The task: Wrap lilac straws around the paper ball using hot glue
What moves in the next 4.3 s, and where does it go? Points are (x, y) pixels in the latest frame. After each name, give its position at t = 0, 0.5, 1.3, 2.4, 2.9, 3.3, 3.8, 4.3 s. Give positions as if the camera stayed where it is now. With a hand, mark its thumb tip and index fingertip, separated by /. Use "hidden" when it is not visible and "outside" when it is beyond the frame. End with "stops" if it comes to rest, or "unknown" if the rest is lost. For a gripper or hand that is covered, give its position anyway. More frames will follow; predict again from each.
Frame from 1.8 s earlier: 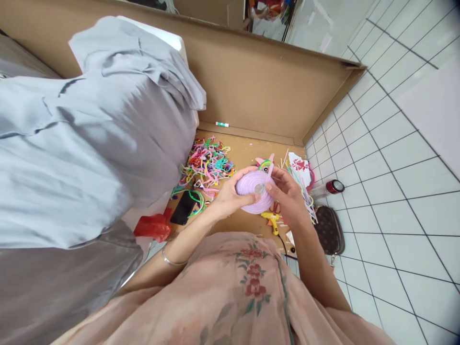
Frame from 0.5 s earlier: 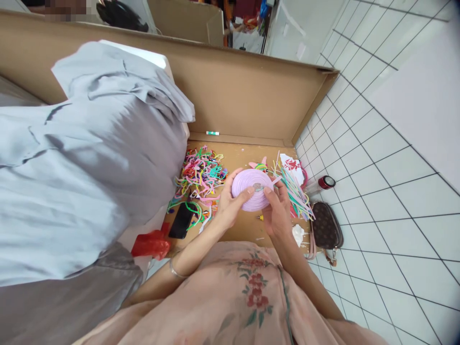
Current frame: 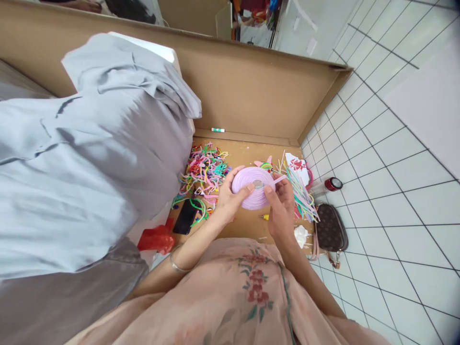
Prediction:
paper ball wrapped in lilac straws: (254, 188) (251, 184) (264, 193) (252, 192) (249, 189) (250, 185) (261, 188) (258, 186)
yellow hot glue gun: (266, 218) (266, 218) (266, 218) (266, 218) (275, 214) (288, 210) (322, 198) (310, 194)
left hand: (253, 185)/(244, 168) (246, 176)/(243, 166) (262, 189)/(252, 177) (244, 184)/(238, 178) (241, 181)/(235, 177) (244, 179)/(236, 173) (258, 189)/(248, 172) (256, 186)/(246, 171)
right hand: (267, 186)/(273, 177) (260, 180)/(266, 172) (276, 190)/(280, 181) (260, 213)/(263, 212) unknown

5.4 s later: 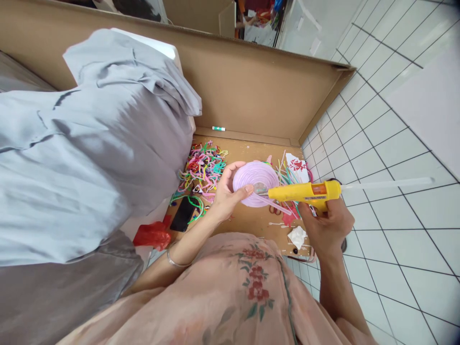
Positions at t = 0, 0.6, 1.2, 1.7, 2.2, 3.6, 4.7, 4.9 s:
yellow hot glue gun: (307, 194) (310, 193) (307, 194) (309, 195) (313, 195) (268, 219) stops
left hand: (253, 188)/(243, 166) (253, 187)/(243, 166) (253, 188)/(244, 167) (253, 190)/(243, 167) (253, 189)/(243, 167) (243, 177)/(235, 163) (246, 177)/(236, 163) (247, 178)/(237, 163)
right hand: (305, 201)/(309, 203) (306, 201)/(311, 201) (304, 201)/(307, 201) (307, 202)/(311, 209) (309, 202)/(312, 204) (266, 218)/(270, 215) (264, 185)/(262, 184) (267, 180)/(267, 184)

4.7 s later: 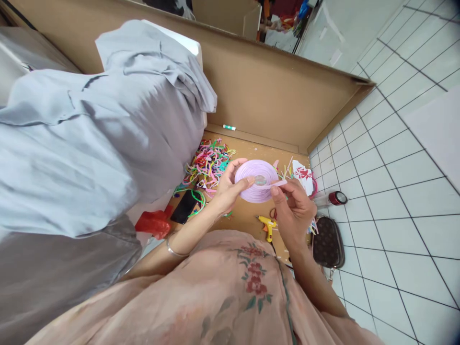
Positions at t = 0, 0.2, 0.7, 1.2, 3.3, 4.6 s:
right hand: (273, 188)/(271, 188) (276, 184)/(276, 188) (276, 178)/(276, 186) (275, 179)/(275, 186) (273, 179)/(276, 179) (267, 186)/(273, 178)

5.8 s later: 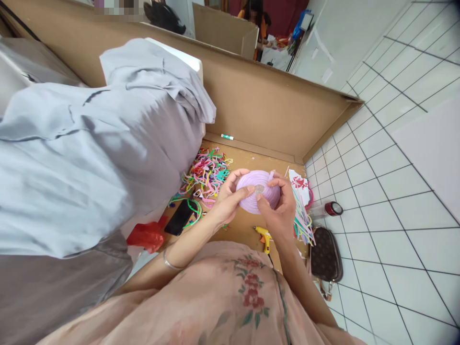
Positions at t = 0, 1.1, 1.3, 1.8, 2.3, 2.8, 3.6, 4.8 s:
paper ball wrapped in lilac straws: (258, 191) (267, 190) (271, 189) (271, 188) (268, 189) (265, 190) (262, 191) (264, 196)
left hand: (257, 189)/(247, 175) (271, 207)/(258, 173) (273, 203)/(258, 169) (266, 190)/(261, 169) (269, 190)/(256, 166) (269, 192)/(257, 168) (267, 196)/(256, 169) (269, 201)/(258, 174)
right hand: (259, 197)/(268, 188) (269, 197)/(279, 189) (272, 195)/(284, 188) (273, 191)/(283, 188) (269, 195)/(278, 189) (282, 191)/(281, 190) (273, 190)/(272, 186) (268, 199)/(267, 167)

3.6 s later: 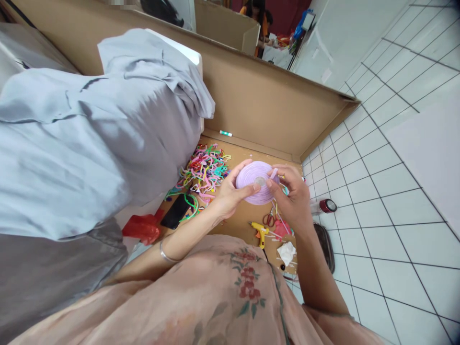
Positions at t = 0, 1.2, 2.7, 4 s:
right hand: (267, 181)/(267, 177) (263, 189)/(263, 159) (265, 187)/(270, 168) unknown

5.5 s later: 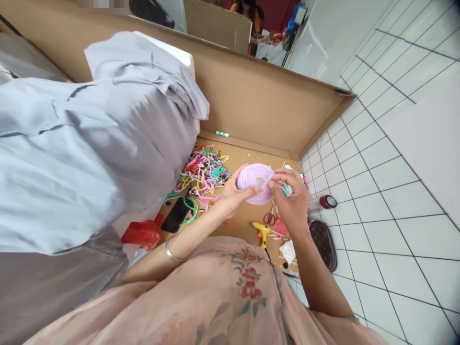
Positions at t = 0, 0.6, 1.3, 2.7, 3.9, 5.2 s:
yellow hot glue gun: (262, 231) (262, 231) (262, 231) (270, 212) (300, 193) (307, 193)
left hand: (262, 188)/(250, 165) (261, 189)/(250, 167) (256, 189)/(247, 168) (251, 187)/(240, 164) (255, 197)/(244, 162) (255, 197)/(241, 163)
right hand: (270, 182)/(269, 182) (268, 182)/(268, 182) (277, 183)/(271, 189) (267, 213)/(267, 216) (286, 200)/(301, 194) (296, 200)/(306, 195)

